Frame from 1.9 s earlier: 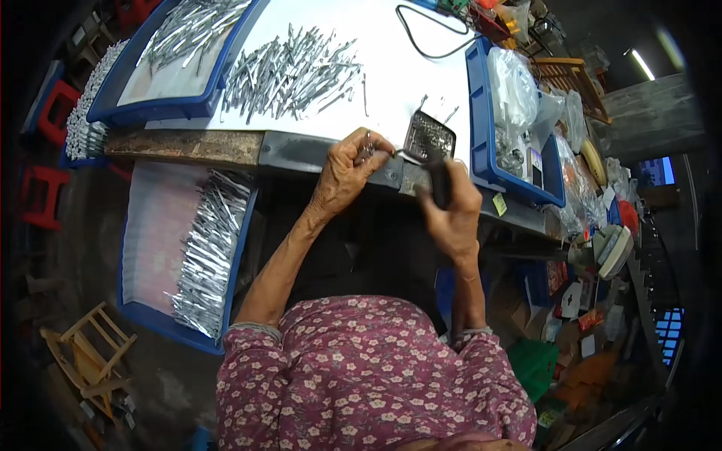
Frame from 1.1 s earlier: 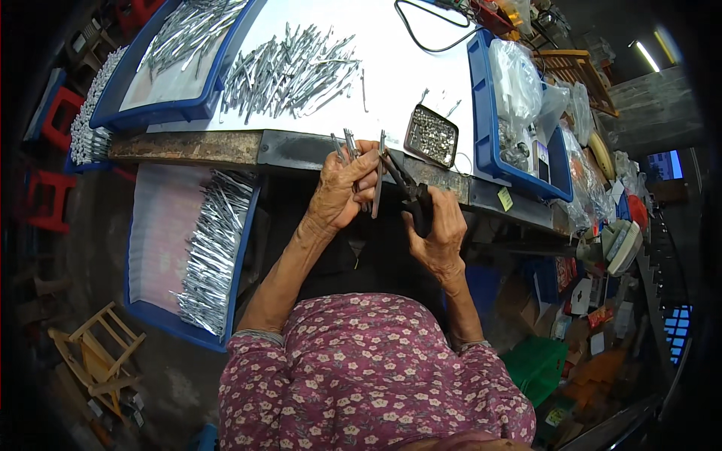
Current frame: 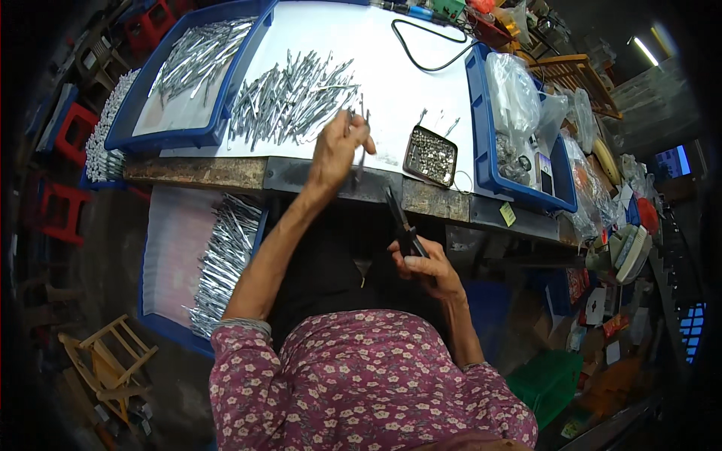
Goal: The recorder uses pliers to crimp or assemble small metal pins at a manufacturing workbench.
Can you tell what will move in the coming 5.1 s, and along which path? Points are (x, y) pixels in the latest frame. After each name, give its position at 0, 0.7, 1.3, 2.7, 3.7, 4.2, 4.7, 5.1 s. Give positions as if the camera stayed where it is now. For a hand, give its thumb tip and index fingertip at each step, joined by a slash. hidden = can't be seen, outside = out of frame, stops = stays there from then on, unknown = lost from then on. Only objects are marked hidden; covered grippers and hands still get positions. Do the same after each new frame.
black long-nose pliers: (405, 231) (387, 251) (412, 227) (418, 212) (403, 232) (404, 262) (373, 263) (367, 265)
bunch of silver metal pins: (355, 133) (364, 98) (358, 146) (358, 186) (365, 196) (375, 239) (198, 280) (200, 330)
left hand: (365, 127)/(362, 130) (358, 108)/(357, 105) (375, 148)/(373, 151) (374, 178)/(380, 176) (379, 189)/(373, 185) (369, 231)/(370, 222) (198, 267)/(199, 261) (191, 320)/(195, 313)
right hand: (410, 262)/(396, 249) (386, 281)/(379, 270) (396, 263)/(404, 237) (408, 236)/(426, 208) (396, 267)/(397, 248) (409, 287)/(391, 276) (380, 284)/(375, 278) (376, 281)/(379, 280)

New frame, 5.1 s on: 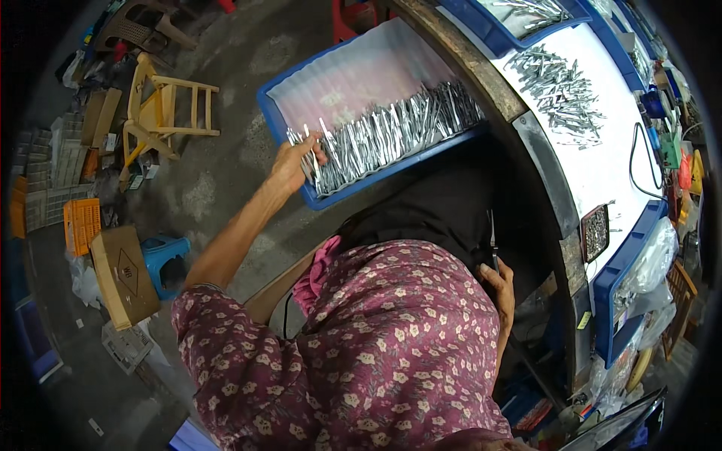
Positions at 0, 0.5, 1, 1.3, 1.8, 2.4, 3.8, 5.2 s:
black long-nose pliers: (492, 249) (481, 246) (486, 280) (484, 279) (479, 277) (487, 274) (572, 257) (561, 264)
bunch of silver metal pins: hidden hidden hidden hidden (580, 154) (572, 172) (592, 199) (587, 227)
left hand: (312, 138)/(319, 137) (317, 158)/(309, 144) (510, 132)/(522, 128) (579, 149)/(584, 145) (568, 147)/(574, 148) (570, 164)/(575, 163) (589, 200)/(589, 198) (582, 222)/(590, 224)
right hand: (486, 267)/(486, 268) (473, 270)/(471, 264) (474, 296)/(484, 293) (470, 296)/(482, 298) (462, 294)/(472, 289) (473, 292)/(484, 279) (546, 264)/(571, 257) (549, 295)/(539, 270)

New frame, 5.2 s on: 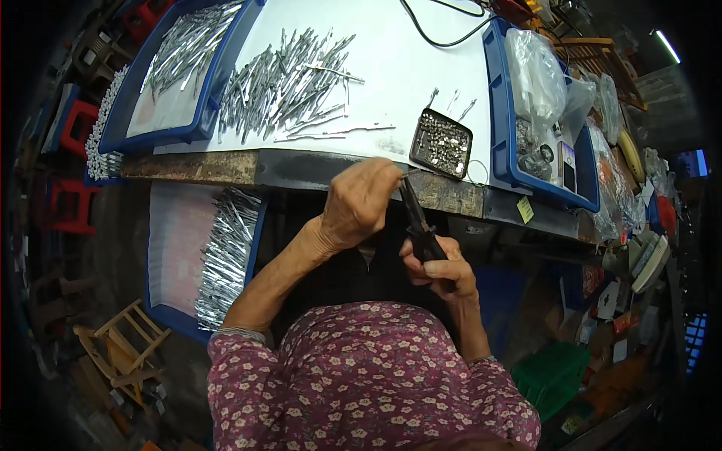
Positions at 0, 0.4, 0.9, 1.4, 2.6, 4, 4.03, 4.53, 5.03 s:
black long-nose pliers: (420, 227) (397, 233) (396, 233) (421, 200) (423, 232) (414, 224) (418, 221) (436, 180) (423, 179)
bunch of silver metal pins: (399, 177) (372, 114) (374, 112) (375, 164) (397, 189) (357, 111) (358, 115) (372, 162) (378, 160)
left hand: (391, 177)/(396, 173) (375, 121)/(369, 112) (372, 122)/(371, 113) (386, 143)/(390, 148) (394, 187)/(403, 179) (357, 126)/(359, 116) (361, 129)/(364, 120) (389, 174)/(389, 169) (394, 177)/(395, 173)
right hand: (429, 270)/(406, 252) (404, 266)/(387, 251) (398, 270)/(384, 250) (406, 227)/(428, 199) (438, 266)/(410, 253) (412, 266)/(402, 239) (413, 264)/(406, 237) (419, 204)/(436, 178) (426, 199)/(442, 179)

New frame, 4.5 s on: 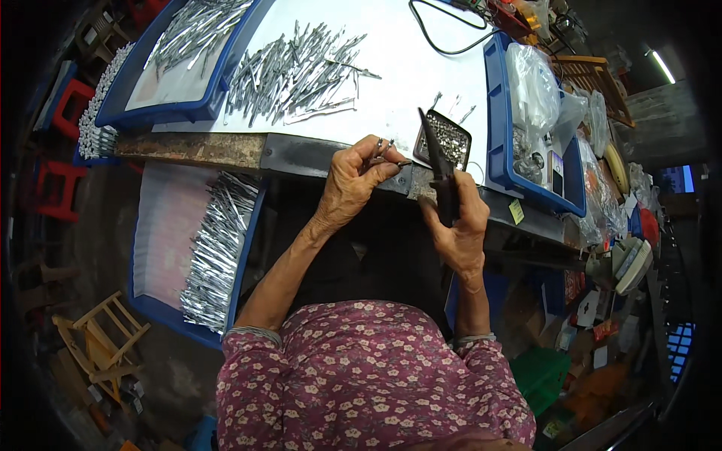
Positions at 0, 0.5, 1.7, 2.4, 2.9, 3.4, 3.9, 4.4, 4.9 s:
black long-nose pliers: (442, 175) (430, 173) (415, 203) (406, 211) (392, 220) (419, 187) (412, 190) (418, 210) (413, 208)
bunch of silver metal pins: (381, 154) (387, 152) (366, 159) (337, 99) (335, 96) (358, 118) (367, 157) (396, 191) (323, 89)
left hand: (398, 166)/(397, 162) (402, 170)/(403, 166) (393, 159)/(390, 156) (348, 100)/(349, 105) (333, 104)/(324, 100) (376, 118)/(372, 123) (379, 144)/(385, 143) (385, 168)/(393, 156) (334, 89)/(335, 98)
right hand: (424, 197)/(443, 173) (431, 193)/(449, 174) (403, 232)/(417, 205) (412, 247)/(394, 230) (395, 255)/(381, 239) (400, 215)/(419, 187) (404, 213)/(425, 188) (414, 249)/(407, 228) (417, 241)/(399, 223)

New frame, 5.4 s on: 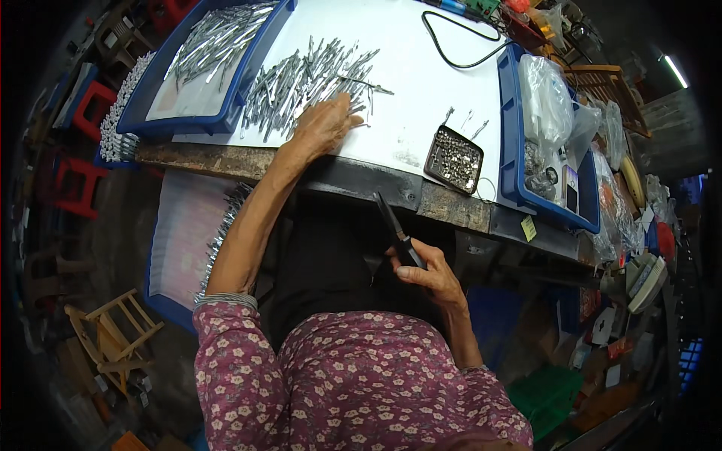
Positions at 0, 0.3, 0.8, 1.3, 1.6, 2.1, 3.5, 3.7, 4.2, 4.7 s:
black long-nose pliers: (400, 239) (394, 246) (419, 225) (423, 210) (423, 212) (429, 233) (422, 233) (421, 232) (431, 247) (431, 227)
bunch of silver metal pins: (347, 110) (356, 113) (358, 110) (376, 174) (376, 177) (407, 217) (362, 161) (368, 165) (415, 241) (367, 197)
left hand: (354, 123)/(344, 116) (348, 128)/(343, 119) (364, 114)/(360, 115) (390, 162)/(399, 163) (389, 167)/(397, 167) (395, 196)/(408, 180) (391, 176)/(383, 147) (390, 176)/(384, 153) (410, 223)/(419, 211) (391, 194)/(388, 178)
right hand: (400, 272)/(392, 255) (392, 278)/(385, 261) (410, 264)/(408, 239) (415, 234)/(437, 208) (417, 233)/(437, 209) (419, 267)/(417, 251) (406, 267)/(417, 246) (405, 266)/(418, 245) (407, 264)/(414, 247) (407, 254)/(422, 229)

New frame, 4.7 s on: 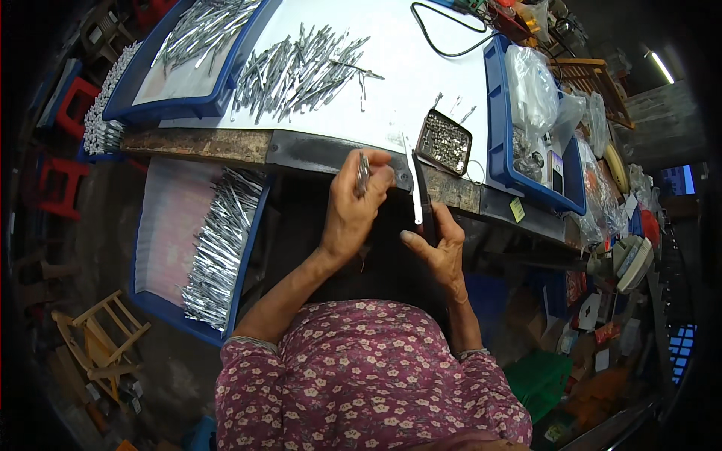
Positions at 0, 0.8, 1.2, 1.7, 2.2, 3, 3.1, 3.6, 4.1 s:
black long-nose pliers: (425, 206) (420, 212) (412, 214) (368, 239) (370, 249) (361, 251) (362, 253) (364, 257) (368, 259)
bunch of silver metal pins: (363, 175) (396, 189) (384, 184) (309, 185) (236, 239) hidden hidden hidden hidden
left hand: (388, 171)/(384, 156) (396, 181)/(404, 154) (394, 182)/(396, 161) (339, 195)/(336, 179) (236, 224)/(239, 225) (215, 250)/(204, 242) (210, 250)/(202, 242) (345, 85)/(356, 76) (355, 81)/(362, 77)
right hand: (402, 234)/(415, 210) (412, 250)/(406, 230) (428, 245)/(398, 233) (381, 264)/(364, 258) (375, 272)/(370, 267) (365, 277)/(366, 272) (363, 278)/(368, 274) (376, 286)/(368, 277) (368, 284)/(366, 269)

